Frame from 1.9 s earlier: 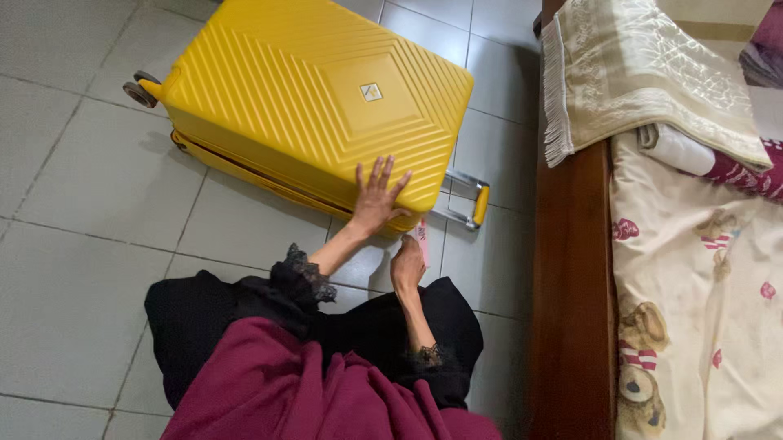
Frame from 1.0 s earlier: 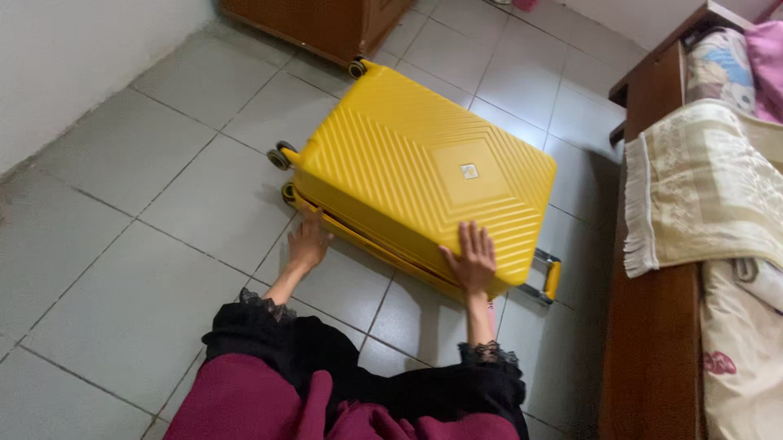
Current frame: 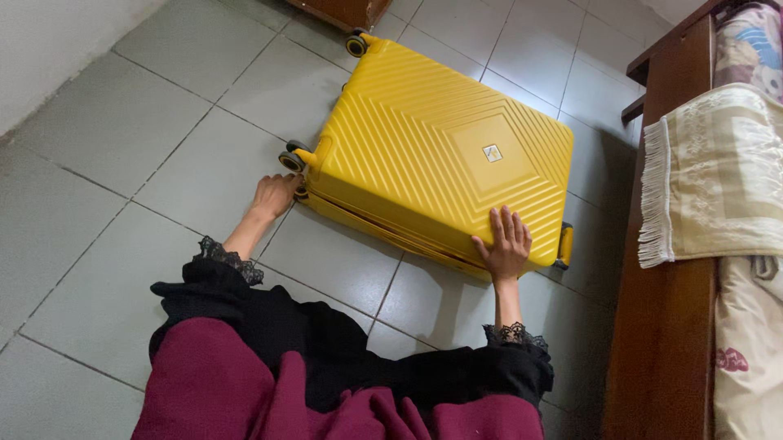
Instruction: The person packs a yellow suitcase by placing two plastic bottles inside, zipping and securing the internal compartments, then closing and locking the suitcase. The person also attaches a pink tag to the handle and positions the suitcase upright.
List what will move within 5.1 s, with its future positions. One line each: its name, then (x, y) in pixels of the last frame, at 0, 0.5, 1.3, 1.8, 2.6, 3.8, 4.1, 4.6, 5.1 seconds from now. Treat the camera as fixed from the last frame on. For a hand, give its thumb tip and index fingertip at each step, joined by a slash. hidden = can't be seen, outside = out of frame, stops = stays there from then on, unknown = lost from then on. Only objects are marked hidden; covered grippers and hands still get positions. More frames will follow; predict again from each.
yellow suitcase: (440, 159) (440, 159) (444, 156) (440, 143) (441, 145) (451, 149) (443, 150) (458, 167) (452, 179)
left hand: (291, 186)/(299, 177) (289, 188)/(297, 181) (297, 197)/(305, 187) (294, 199)/(296, 191) (356, 220)/(352, 214) (413, 207)/(411, 200) (389, 161)/(384, 135) (419, 211)/(407, 180) (401, 208)/(386, 176)
right hand: (474, 236)/(496, 211) (317, 227)/(317, 195) (327, 224)/(331, 199) (501, 277)/(519, 273) (442, 253)/(449, 247) (459, 222)/(467, 217) (459, 197)/(488, 177) (493, 210)/(508, 187) (530, 196)/(560, 191)

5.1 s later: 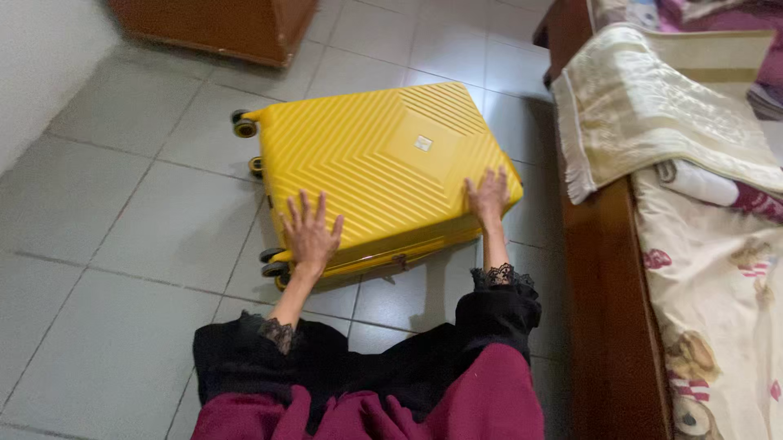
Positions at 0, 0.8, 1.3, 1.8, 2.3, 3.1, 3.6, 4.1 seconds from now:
yellow suitcase: (385, 177) (358, 164) (361, 162) (350, 154) (343, 158) (352, 195) (338, 219) (323, 249)
left hand: (339, 214)/(320, 188) (344, 192)/(335, 173) (375, 205)/(379, 180) (336, 182)/(351, 162) (456, 298)/(470, 271) (450, 319)/(446, 314) (478, 299)/(465, 291) (388, 55)/(375, 93)
right hand: (466, 177)/(491, 166) (474, 232)/(472, 252) (503, 249)/(520, 259) (482, 265)/(506, 267) (475, 285)/(481, 291) (526, 310)/(518, 307) (702, 348)/(636, 265) outside

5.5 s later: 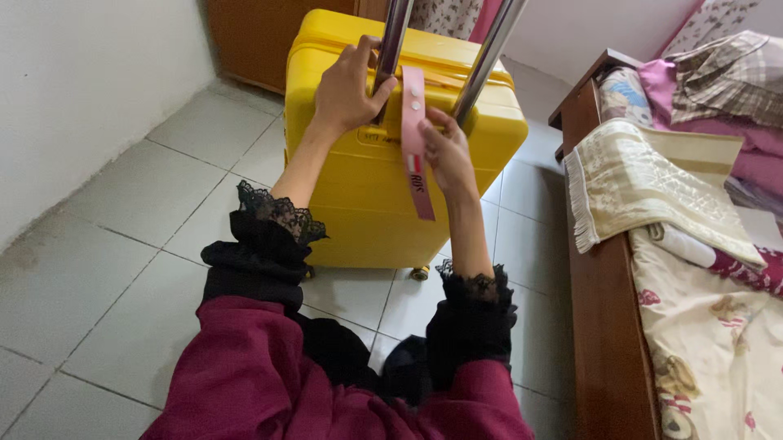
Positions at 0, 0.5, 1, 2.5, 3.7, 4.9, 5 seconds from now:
yellow suitcase: (391, 153) (378, 144) hidden (382, 133) (396, 139) stops
pink luggage tag: (415, 141) (398, 132) (398, 132) (391, 133) (425, 120) (414, 49) (428, 46)
left hand: (393, 79)/(375, 44) (385, 75)/(374, 53) (361, 43)/(352, 4) (390, 67)/(415, 59) (413, 108)/(428, 81) (440, 16)/(442, 16) unknown
right hand: (420, 126)/(423, 112) (467, 131)/(474, 127) unknown

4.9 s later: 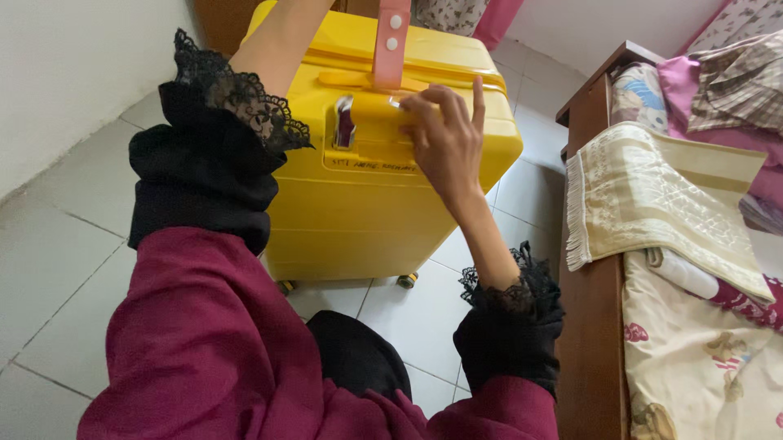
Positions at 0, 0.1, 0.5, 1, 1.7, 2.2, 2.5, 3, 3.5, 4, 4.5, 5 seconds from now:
yellow suitcase: (373, 153) (370, 153) (363, 152) (359, 150) (351, 154) (325, 144) (327, 149) (346, 151) (340, 151) (354, 149) (353, 148) (374, 150)
pink luggage tag: (391, 39) (407, 36) (459, 25) (387, 132) (427, 28) stops
right hand: (408, 124)/(407, 102) (403, 141)/(396, 119) (434, 149)/(443, 120) (504, 100)/(538, 74) (453, 107)/(476, 84) (452, 61)/(473, 37) (431, 75)/(434, 61) (406, 116)/(415, 90) (419, 71)/(426, 44) (398, 106)/(415, 81) (456, 151)/(453, 115) (469, 163)/(486, 138)

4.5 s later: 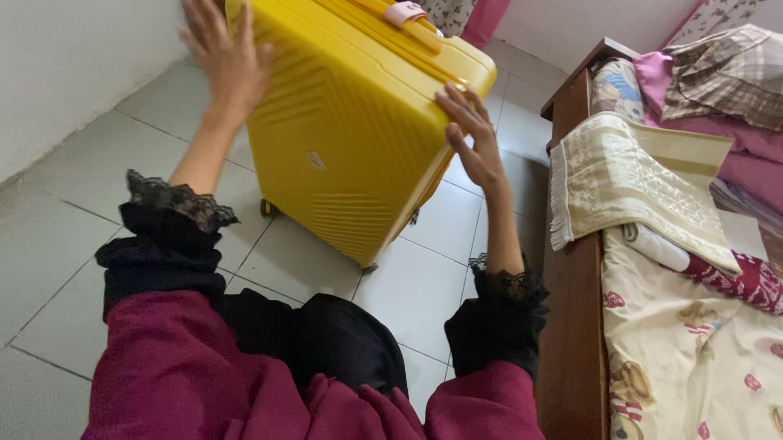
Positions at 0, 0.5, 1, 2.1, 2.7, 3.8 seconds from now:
yellow suitcase: (349, 128) (368, 130) (355, 123) (355, 131) stops
left hand: (275, 44)/(251, 1) (412, 116)/(411, 69) (357, 48)/(351, 19) (356, 37)/(344, 20) stops
right hand: (444, 127)/(441, 95) (457, 142)/(473, 119) (373, 171)/(441, 118) (375, 160)/(431, 117) (378, 155)/(428, 117) (385, 149)/(425, 116)

